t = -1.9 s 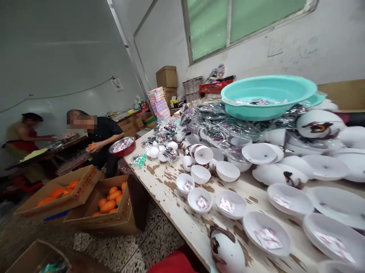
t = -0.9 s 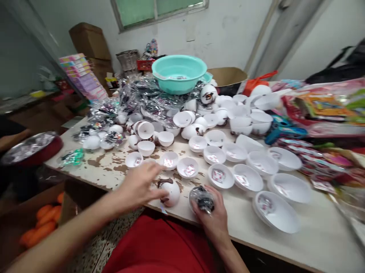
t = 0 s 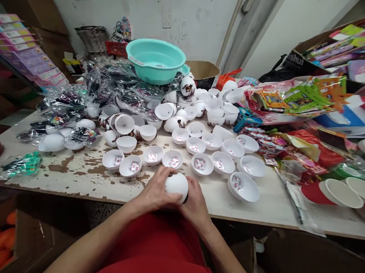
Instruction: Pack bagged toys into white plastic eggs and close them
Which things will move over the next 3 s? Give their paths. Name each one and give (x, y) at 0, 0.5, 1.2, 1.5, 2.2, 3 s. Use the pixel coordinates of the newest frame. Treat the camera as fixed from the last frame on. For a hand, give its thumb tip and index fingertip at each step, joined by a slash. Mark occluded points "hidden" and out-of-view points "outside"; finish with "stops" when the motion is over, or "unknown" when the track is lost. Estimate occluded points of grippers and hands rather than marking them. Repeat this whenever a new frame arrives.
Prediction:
white egg top shell with dinosaur print: (176, 187) (174, 189) (168, 194) (166, 196) (171, 196) (170, 187)
white egg bottom shell: (186, 196) (194, 192) (190, 202) (187, 202) (193, 198) (187, 193)
left hand: (179, 196)/(179, 174) (176, 197)/(173, 176) (169, 206)/(170, 178) (168, 204)/(170, 179) (173, 189)/(170, 181) (178, 189)/(174, 174)
right hand: (177, 194)/(178, 179) (182, 208)/(186, 177) (175, 222)/(181, 176) (172, 225)/(177, 178) (178, 223)/(187, 179) (182, 191)/(182, 181)

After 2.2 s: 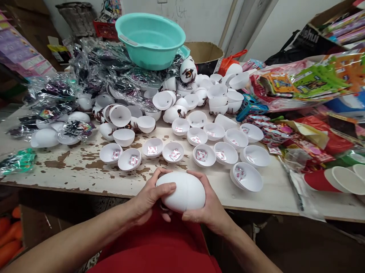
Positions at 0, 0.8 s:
white egg top shell with dinosaur print: (173, 191) (171, 182)
white egg bottom shell: (196, 193) (189, 188)
left hand: (174, 185)/(171, 175) (180, 183)/(175, 168)
right hand: (181, 220)/(189, 173) (185, 186)/(184, 174)

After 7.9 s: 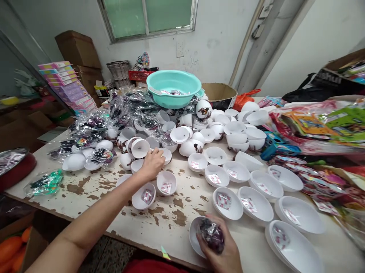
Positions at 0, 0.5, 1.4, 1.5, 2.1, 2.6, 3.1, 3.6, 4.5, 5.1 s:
white egg top shell with dinosaur print: (164, 156) (188, 221) (185, 226) (186, 224) (198, 229) (198, 234) (199, 242) (199, 246) (202, 249) (195, 240)
white egg bottom shell: (197, 234) (222, 247) (227, 255) (220, 253) (221, 242) (221, 245) (227, 263) (226, 263) (229, 263) (219, 250)
dark toy in clear bag: (212, 234) (241, 251) (242, 258) (233, 252) (213, 238) hidden hidden hidden hidden hidden
left hand: (164, 160)/(166, 161) (180, 209)/(181, 205) (188, 240)/(188, 208) (193, 241)/(193, 205) (200, 240)/(203, 213) (194, 254)/(208, 230) (199, 266)/(206, 223) outside/(205, 228) (208, 241)/(201, 221) (203, 224)/(194, 211)
right hand: (201, 232)/(206, 217) (223, 244)/(232, 229) (227, 253)/(235, 234) (219, 252)/(225, 231) (207, 259)/(214, 219) (202, 265)/(207, 214) outside/(209, 219) outside/(203, 219) outside/(216, 229) (202, 253)/(210, 228)

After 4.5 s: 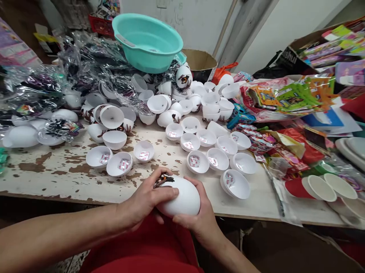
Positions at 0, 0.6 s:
white egg bottom shell: (191, 199) (185, 192)
left hand: (177, 187)/(173, 175) (174, 176)/(167, 170)
right hand: (173, 214)/(184, 180) (171, 197)/(180, 181)

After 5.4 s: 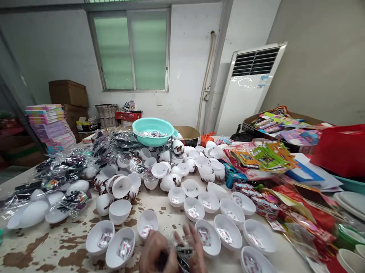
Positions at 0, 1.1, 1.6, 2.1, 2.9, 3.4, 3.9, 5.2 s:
white egg top shell with dinosaur print: (121, 187) (121, 187) (121, 187) (121, 187) (121, 187) (121, 187) (132, 183) (170, 251)
white egg bottom shell: (147, 224) (147, 224) (147, 224) (147, 224) (168, 264) outside (172, 268) outside
dark toy in clear bag: (180, 256) hidden outside (165, 265) (165, 252) (164, 269) (182, 262) outside

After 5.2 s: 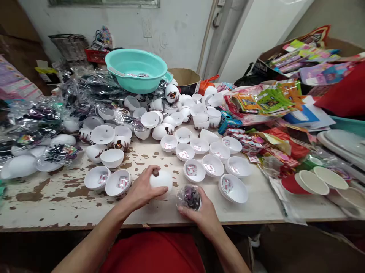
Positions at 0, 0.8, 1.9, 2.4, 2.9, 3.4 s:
white egg top shell with dinosaur print: (161, 181) (164, 198) (159, 212) (161, 204) (165, 200) (165, 215)
white egg bottom shell: (184, 203) (186, 203) (184, 212) (181, 205) (183, 201) (181, 217)
dark toy in clear bag: (190, 197) (178, 202) hidden hidden hidden hidden
left hand: (165, 187)/(162, 172) (168, 206)/(161, 182) (159, 234)/(160, 191) (160, 214)/(162, 183) (168, 200)/(165, 179) (155, 201)/(158, 191)
right hand: (179, 205)/(185, 190) (176, 218)/(179, 183) (171, 237)/(173, 186) (171, 226)/(172, 183) (181, 197)/(180, 175) (172, 259)/(183, 186)

